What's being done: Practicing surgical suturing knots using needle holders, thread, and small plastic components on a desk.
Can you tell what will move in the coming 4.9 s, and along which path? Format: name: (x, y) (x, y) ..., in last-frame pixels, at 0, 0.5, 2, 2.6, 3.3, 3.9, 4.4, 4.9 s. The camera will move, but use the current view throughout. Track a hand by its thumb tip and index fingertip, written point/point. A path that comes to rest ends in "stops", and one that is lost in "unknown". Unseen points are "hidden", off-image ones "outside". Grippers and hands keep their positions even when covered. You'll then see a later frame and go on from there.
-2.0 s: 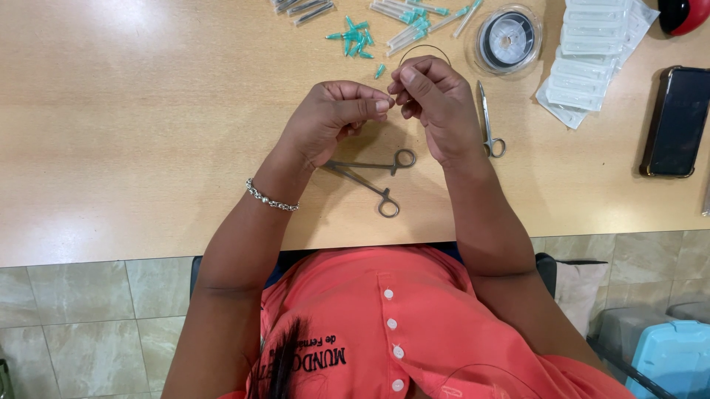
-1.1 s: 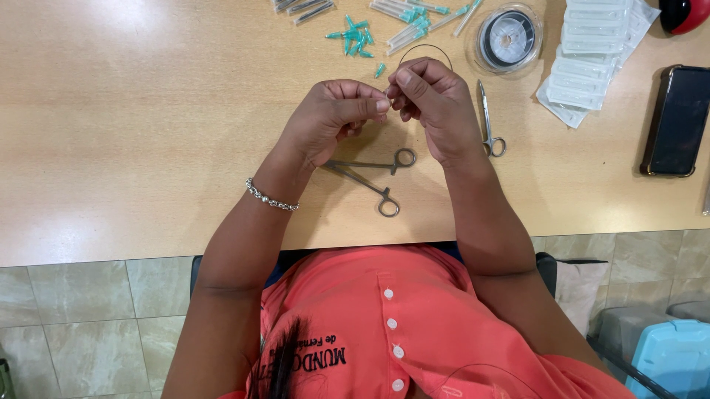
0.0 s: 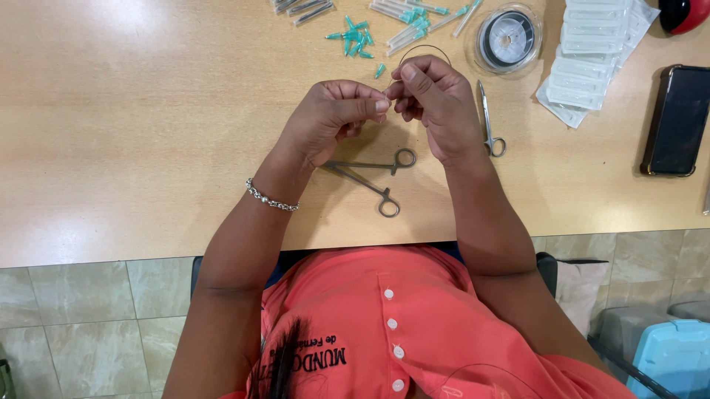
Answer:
steel needle holder forceps: (366, 176) (366, 176) (372, 111) (376, 107) (376, 108) (372, 114) (379, 107) (377, 108)
black suture thread with needle: (422, 48) (417, 75) (400, 73) (399, 68) (400, 68) (392, 83) stops
left hand: (386, 106)/(386, 104) (373, 93)/(370, 95) (356, 80)/(352, 73) (358, 82)/(357, 73) (356, 79)/(355, 72) (338, 58)/(339, 53) (350, 71)/(350, 65) (359, 81)/(361, 76)
right hand: (407, 68)/(398, 77) (401, 145)/(391, 126) (427, 158)/(363, 173) (424, 155)/(377, 171) (383, 167)/(385, 179) (406, 172)/(367, 180) (427, 156)/(376, 174) (428, 147)/(383, 175)

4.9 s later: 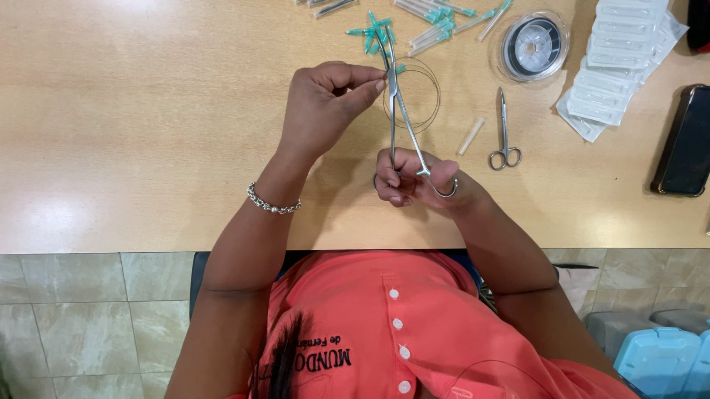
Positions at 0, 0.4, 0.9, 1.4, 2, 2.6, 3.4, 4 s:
steel needle holder forceps: (399, 115) (397, 114) (396, 114) (400, 115) (403, 122) (377, 172) (385, 183) (385, 183)
black suture thread with needle: (414, 93) (412, 94) (413, 90) (414, 93) (414, 98) (399, 96) (401, 108) (402, 108)
left hand: (382, 84)/(384, 80) (378, 83)/(381, 77) (376, 84)/(378, 80) (377, 86)/(381, 78) (360, 70)/(365, 62) (337, 64)/(341, 52) (389, 109)/(393, 110) (390, 118)/(402, 106)
right hand: (454, 164)/(399, 184) (441, 165)/(403, 182) (429, 169)/(405, 183) (439, 166)/(406, 184) (420, 197)/(394, 182) (415, 217)/(425, 180) (420, 78)/(410, 90) (406, 87)/(406, 93)

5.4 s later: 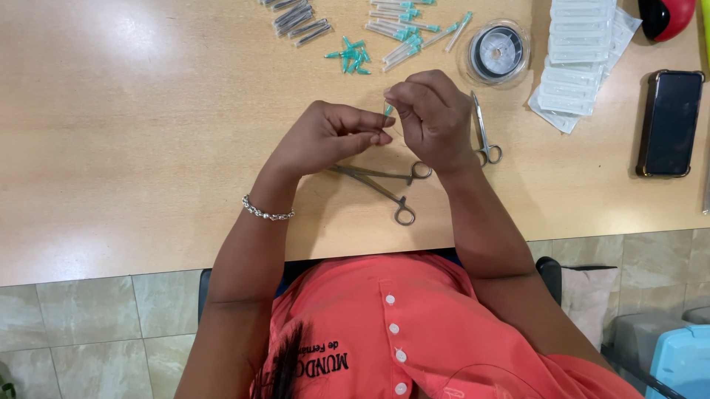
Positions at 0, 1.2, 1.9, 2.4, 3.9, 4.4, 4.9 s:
black suture thread with needle: (385, 124) (369, 116) (362, 96) (373, 93) (370, 140) (372, 118) (371, 110)
left hand: (375, 140)/(389, 124) (369, 127)/(379, 98) (364, 112)/(370, 86) (361, 99)/(377, 90) (363, 158)/(375, 109) (375, 126)/(368, 82) (369, 109)/(350, 73)
right hand: (390, 93)/(391, 95) (384, 103)/(381, 103) (378, 101)/(382, 107) (382, 96)/(384, 107) (370, 156)/(364, 127) (378, 110)/(377, 113) (377, 109)/(377, 103)

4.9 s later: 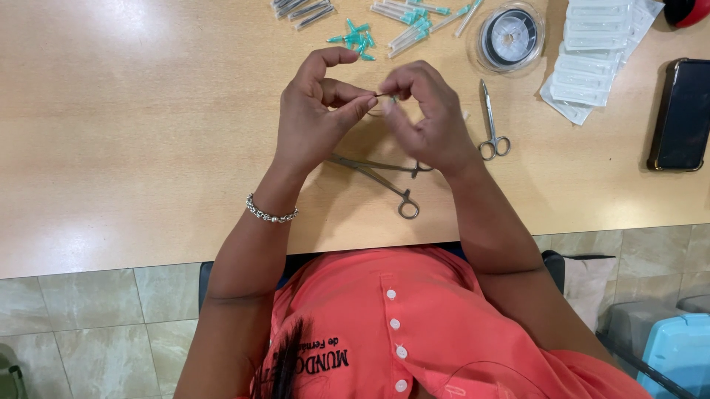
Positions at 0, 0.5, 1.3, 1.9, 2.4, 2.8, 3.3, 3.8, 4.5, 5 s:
black suture thread with needle: (377, 101) (372, 106) (483, 43) (526, 29) (416, 91) (410, 94) (412, 91) (411, 93) (401, 102) (398, 104)
clear plastic needle cap: (466, 115) (466, 115) (466, 115) (455, 104) (396, 96) (395, 95) (398, 94) (398, 93) (380, 100) (375, 100)
left hand: (375, 99)/(355, 61) (374, 100)/(353, 63) (414, 112)/(397, 87) (431, 119)/(439, 103) (384, 96)/(397, 84) (385, 93)/(400, 85) (388, 96)/(401, 85) (387, 97)/(401, 85) (397, 103)/(397, 102) (395, 103)/(391, 112)
right hand: (384, 100)/(384, 93) (376, 109)/(363, 80) (495, 37)/(496, 44) (539, 33)/(535, 34) (428, 85)/(429, 86) (422, 89)/(422, 89) (425, 87)/(424, 88) (423, 90)/(422, 90) (410, 98)/(409, 97) (407, 100)/(406, 99)

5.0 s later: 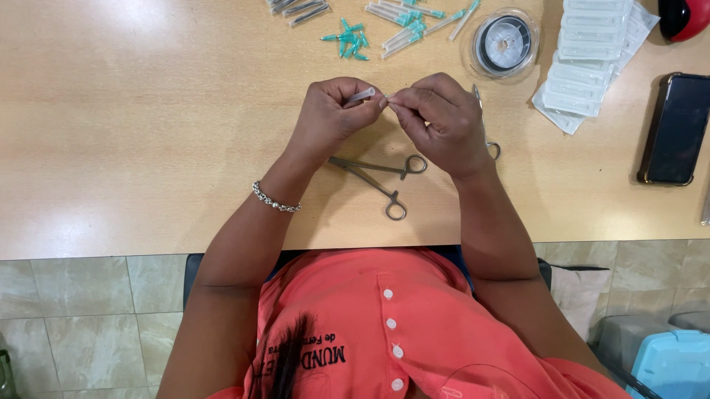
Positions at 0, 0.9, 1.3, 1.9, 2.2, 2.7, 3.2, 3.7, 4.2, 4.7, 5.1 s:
clear plastic needle cap: (362, 95) (361, 95) (383, 98) (386, 101) (385, 101) (388, 103) (382, 95) (371, 99) (367, 97) (360, 104) (359, 106)
left hand: (385, 100)/(381, 110) (386, 101)/(366, 119) (377, 94)/(392, 102) (381, 98)/(394, 103) (380, 98)/(390, 104) (382, 102)/(382, 113) (379, 95)/(388, 93) (387, 102)/(394, 99) (384, 99)/(388, 95) (380, 109)/(382, 112) (378, 112)/(381, 115)
right hand: (396, 97)/(394, 97) (396, 100)/(397, 96) (407, 95)/(406, 92) (403, 97)/(403, 94) (397, 99)/(398, 93) (388, 108)/(393, 90) (397, 108)/(405, 77) (389, 104)/(392, 97) (392, 103)/(394, 85) (384, 117)/(389, 94) (386, 118)/(390, 100)

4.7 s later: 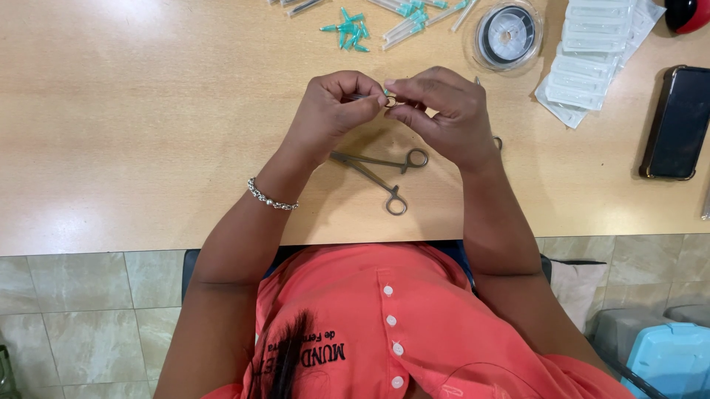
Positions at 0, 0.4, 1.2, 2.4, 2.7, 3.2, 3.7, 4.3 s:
black suture thread with needle: (390, 101) (390, 104) (395, 87) hidden hidden hidden hidden hidden
clear plastic needle cap: (359, 96) (359, 98) (393, 87) (324, 8) stops
hypodermic needle with green hub: hidden hidden hidden (402, 36) (404, 49) (419, 97) (423, 148) (468, 136)
left hand: (380, 102)/(383, 105) (379, 106)/(381, 108) (382, 90)/(403, 87) (322, 14)/(318, 10) (360, 40)/(348, 33) (387, 87)/(382, 84) (417, 161)/(429, 128) (366, 147)/(369, 144)
right hand: (384, 110)/(389, 86) (386, 111)/(391, 93) (391, 89)/(411, 83) (415, 47)/(412, 33) (412, 53)/(416, 42) (432, 108)/(435, 99) (433, 155)/(433, 140) (497, 131)/(502, 116)

